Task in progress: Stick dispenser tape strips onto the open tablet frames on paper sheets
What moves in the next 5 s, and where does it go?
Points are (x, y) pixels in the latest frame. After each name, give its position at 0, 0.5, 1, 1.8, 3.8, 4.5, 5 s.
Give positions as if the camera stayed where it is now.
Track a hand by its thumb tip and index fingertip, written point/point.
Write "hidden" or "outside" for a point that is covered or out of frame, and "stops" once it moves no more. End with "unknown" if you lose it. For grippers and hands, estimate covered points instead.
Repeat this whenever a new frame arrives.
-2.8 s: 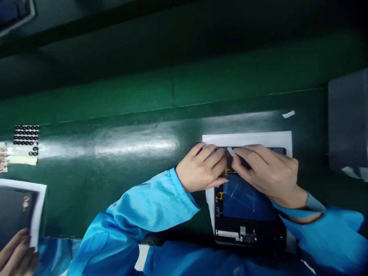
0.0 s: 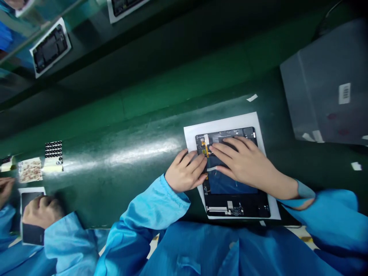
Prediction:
white tape strip: (212, 169) (214, 170) (213, 169) (206, 155) hidden hidden hidden
white tape strip: hidden hidden hidden hidden outside (248, 161) (251, 163)
left hand: (208, 174)/(207, 160) (208, 172)/(208, 155) (208, 171)/(211, 153) (207, 165)/(214, 153) (212, 170)/(215, 149) (245, 153)/(233, 148) (248, 148)/(240, 148)
right hand: (217, 166)/(212, 149) (217, 166)/(210, 150) (216, 163)/(211, 146) (222, 154)/(211, 155) outside (255, 160)/(256, 148) (255, 161)/(255, 145)

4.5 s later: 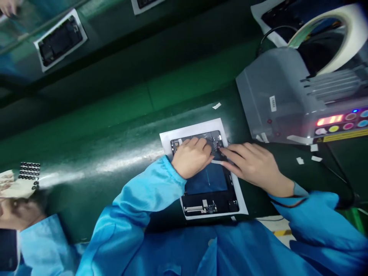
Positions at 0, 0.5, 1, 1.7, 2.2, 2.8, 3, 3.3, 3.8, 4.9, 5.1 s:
left hand: (213, 155)/(204, 151) (217, 150)/(212, 151) (217, 148)/(211, 148) (214, 148)/(211, 149) (218, 149)/(212, 148) (214, 147)/(211, 148) (214, 147)/(212, 147) (218, 149)/(216, 148) (217, 148)/(216, 148) (216, 166)/(216, 147) (216, 166)/(216, 148)
right hand: (223, 161)/(223, 150) (223, 162)/(222, 148) (222, 158)/(222, 144) (221, 159)/(220, 143) (221, 159)/(220, 143) (221, 159)/(218, 143) (221, 157)/(219, 142) (221, 157)/(219, 143) stops

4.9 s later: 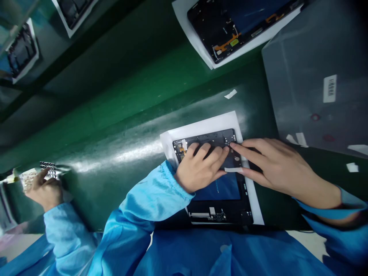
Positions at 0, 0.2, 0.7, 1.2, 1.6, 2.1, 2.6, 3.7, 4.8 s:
open tablet frame on white paper: (247, 14) (247, 14) (247, 14) (247, 14) (247, 14) (247, 14) (247, 14) (247, 14) (152, 73)
white tape strip: (233, 169) (231, 170) (228, 179) (218, 172) (222, 171) (223, 167) (223, 174) (227, 146) (105, 125)
left hand: (226, 171)/(227, 148) (226, 170)/(227, 148) (223, 156)/(224, 150) (221, 149)/(217, 148) (227, 151)/(225, 149) (225, 151)/(222, 150) (221, 157)/(224, 150) unknown
right hand: (237, 167)/(233, 147) (236, 167)/(232, 146) (234, 176)/(230, 157) (230, 174)/(228, 153) (235, 173)/(234, 156) (233, 165)/(231, 147) (230, 171)/(228, 152) (232, 168)/(228, 150) (165, 95)/(172, 89)

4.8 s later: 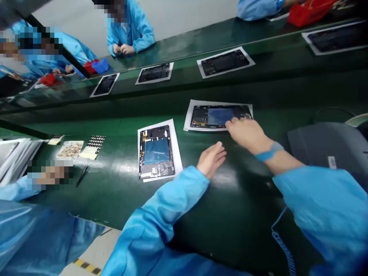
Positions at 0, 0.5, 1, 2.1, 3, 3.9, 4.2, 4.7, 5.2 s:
open tablet frame on white paper: (221, 117) (234, 159) (250, 212) stops
white tape strip: hidden outside hidden (226, 174) (223, 172) hidden hidden hidden hidden
right hand: (225, 131)/(229, 130) outside unknown

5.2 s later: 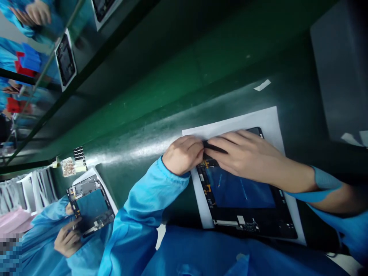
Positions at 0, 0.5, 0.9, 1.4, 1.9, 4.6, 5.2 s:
white tape strip: hidden hidden hidden hidden hidden (235, 189) (214, 179)
left hand: (202, 148)/(204, 149) (206, 153)/(204, 147) (202, 148)/(203, 149) (200, 143)/(203, 145) (199, 141)/(202, 145) (203, 175)/(202, 165) (212, 188)/(208, 164)
right hand: (216, 155)/(208, 150) (216, 154)/(209, 148) (213, 158)/(207, 152) (213, 159)/(205, 150) (214, 158)/(205, 151) (250, 193)/(234, 181) (219, 174)/(211, 156)

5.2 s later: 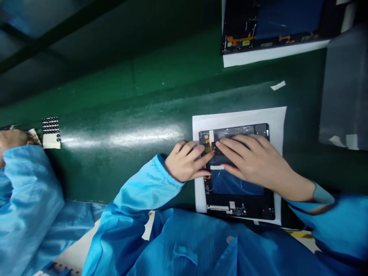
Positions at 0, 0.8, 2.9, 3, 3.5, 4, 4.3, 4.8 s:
white tape strip: (217, 167) (212, 155) hidden hidden hidden hidden hidden hidden
white tape strip: hidden hidden hidden (265, 152) (266, 167) (258, 168) (260, 170) (268, 162)
left hand: (213, 175)/(212, 153) (211, 162)/(218, 151) (235, 160)/(232, 149) (255, 152)/(245, 144) (263, 149)/(249, 145) (252, 141)/(249, 141) (264, 145)/(256, 147) (263, 150)/(259, 147)
right hand: (222, 163)/(217, 145) (226, 155)/(217, 155) unknown

